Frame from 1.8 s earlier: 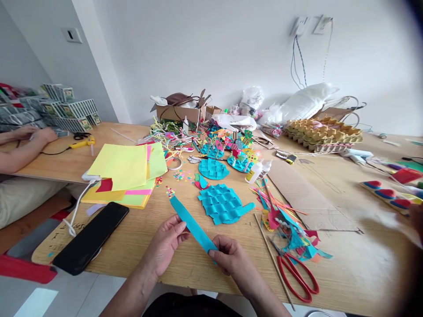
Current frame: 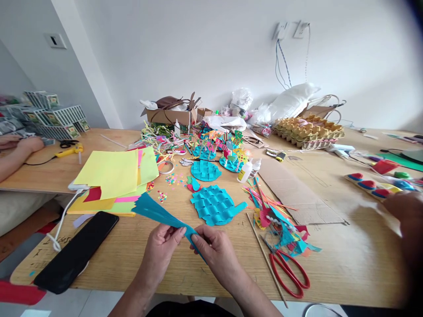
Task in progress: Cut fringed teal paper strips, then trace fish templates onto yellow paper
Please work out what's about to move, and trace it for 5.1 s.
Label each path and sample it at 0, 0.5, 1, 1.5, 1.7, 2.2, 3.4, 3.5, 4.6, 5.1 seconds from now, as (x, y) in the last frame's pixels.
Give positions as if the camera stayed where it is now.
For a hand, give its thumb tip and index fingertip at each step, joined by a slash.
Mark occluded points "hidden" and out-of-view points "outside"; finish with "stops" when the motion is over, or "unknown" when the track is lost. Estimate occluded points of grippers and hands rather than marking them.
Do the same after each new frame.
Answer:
stack of teal paper strips: (177, 224) (155, 254) (179, 259) (189, 264) (197, 256) (161, 225) (178, 242) (179, 242) (180, 237) (200, 235)
left hand: (188, 228)/(186, 227) (180, 246)/(182, 248) (187, 259)/(189, 258) (187, 260)/(198, 250) (191, 271)/(208, 266) (175, 230)/(173, 227) (152, 243)/(155, 240) (152, 243)/(156, 240) (145, 241)/(150, 238) (144, 291)/(161, 244)
right hand: (192, 236)/(191, 249) (210, 235)/(199, 229) (214, 223)/(204, 218) (207, 230)/(199, 241) (206, 225)/(203, 232) (203, 242)/(202, 225) (208, 248)/(205, 252) (209, 249)/(205, 249) (215, 234)/(213, 243) (226, 221)/(213, 222)

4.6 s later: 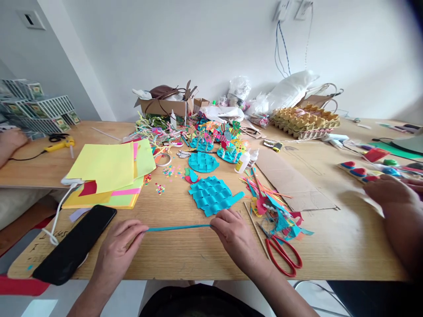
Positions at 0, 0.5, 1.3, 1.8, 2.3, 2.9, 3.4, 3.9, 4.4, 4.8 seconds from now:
stack of teal paper strips: (178, 227) (199, 224) (191, 238) (201, 218) (200, 226) (193, 223) (195, 220) (191, 220) (196, 229) (190, 216)
left hand: (143, 232)/(149, 229) (144, 279)/(160, 234) (196, 237)/(200, 239) (202, 203)/(203, 213) (181, 196)/(185, 180) (170, 198)/(176, 180) (190, 211)/(188, 216) (185, 224)/(186, 225) (183, 233)/(202, 225) (179, 226)/(178, 216)
right hand: (213, 223)/(211, 231) (225, 209)/(211, 211) (222, 210)/(200, 203) (196, 218)/(195, 235) (198, 230)/(196, 243) (190, 227)/(192, 243) (194, 223)/(193, 242) (207, 213)/(197, 209) (201, 231)/(200, 251) (203, 231)/(204, 245)

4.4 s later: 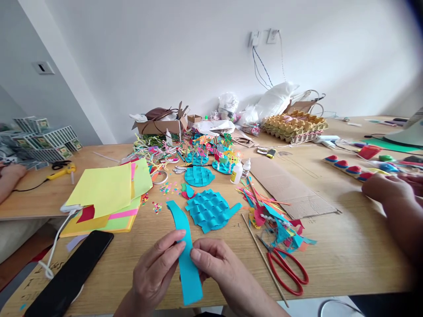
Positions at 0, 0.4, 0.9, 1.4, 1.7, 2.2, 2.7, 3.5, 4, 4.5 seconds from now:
stack of teal paper strips: (186, 249) (184, 235) (173, 252) (174, 255) (179, 254) (178, 256) (179, 256) (168, 251) (178, 269) (196, 258)
left hand: (175, 255)/(189, 244) (171, 246)/(169, 236) (150, 247)/(150, 233) (150, 255)/(157, 254) (151, 254)/(156, 255) (151, 255)/(155, 256) (150, 255)/(154, 258) (134, 263)/(131, 268) unknown
right hand: (188, 250)/(191, 272) (197, 251)/(199, 265) (213, 258)/(207, 262) (211, 256)/(205, 262) (215, 256)/(211, 259) (215, 257)/(214, 262) (216, 256)/(214, 261) (214, 238)/(209, 243) (225, 231)/(215, 226) (235, 224)/(217, 213)

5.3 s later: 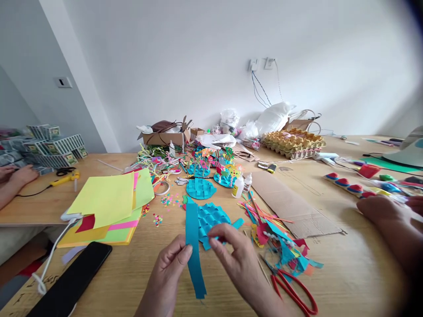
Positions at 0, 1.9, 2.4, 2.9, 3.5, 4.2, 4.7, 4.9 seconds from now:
stack of teal paper strips: (193, 249) (187, 245) (193, 245) (194, 247) (167, 236) (167, 239) (161, 238) (161, 237)
red-handled scissors: (282, 278) hidden (224, 249) (214, 247) (238, 260) (225, 260) (233, 271) (228, 269)
left hand: (192, 247)/(196, 241) (183, 236)/(181, 234) (192, 240)/(191, 237) (197, 244)/(196, 241) (179, 239)/(175, 234) (180, 244)/(176, 240) (169, 239)/(162, 238) (170, 239)/(163, 238)

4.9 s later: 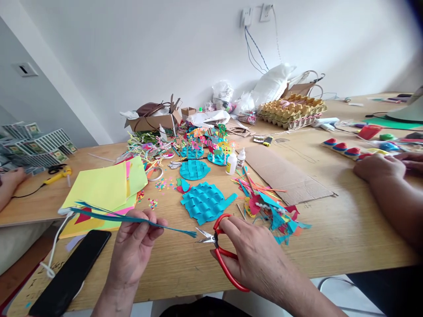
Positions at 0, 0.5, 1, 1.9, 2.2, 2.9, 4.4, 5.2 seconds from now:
stack of teal paper strips: (143, 221) (143, 222) (143, 222) (144, 222) (143, 222) (143, 224) (145, 228) (148, 229)
red-handled scissors: (217, 241) (214, 240) (213, 241) (211, 241) (210, 241) (207, 242) (204, 245) (203, 247)
left hand: (152, 222)/(147, 222) (153, 223)/(149, 221) (153, 223)/(149, 221) (153, 223)/(148, 221) (151, 224)/(147, 221) (155, 226)/(150, 224) (159, 231)/(154, 229) (161, 232)/(156, 229)
right hand: (225, 247)/(220, 239) (218, 244)/(217, 237) (221, 244)/(219, 241) (218, 244)/(222, 246) (215, 242)/(223, 248) (215, 246)/(217, 247) (215, 247)/(216, 249) (209, 248)/(216, 254)

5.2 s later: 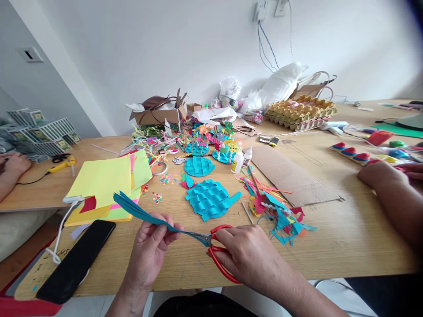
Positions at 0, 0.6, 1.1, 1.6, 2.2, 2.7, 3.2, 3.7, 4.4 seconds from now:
red-handled scissors: (210, 242) (209, 241) (212, 241) (222, 241) (218, 232) (220, 225) (221, 231) (217, 238) (212, 235)
left hand: (170, 225)/(164, 222) (172, 224)/(167, 219) (169, 223)/(164, 217) (165, 218)/(161, 211) (167, 218)/(164, 213) (173, 220)/(168, 212) (173, 221)/(168, 213) (166, 219)/(162, 212) (167, 221)/(164, 214)
right hand: (217, 244)/(223, 250) (219, 245)/(222, 246) (222, 245)/(224, 243) (229, 248)/(230, 241) (222, 238)/(223, 240) (204, 235)/(209, 231) (207, 237)/(209, 234) (222, 243)/(223, 240) (219, 242)/(220, 239)

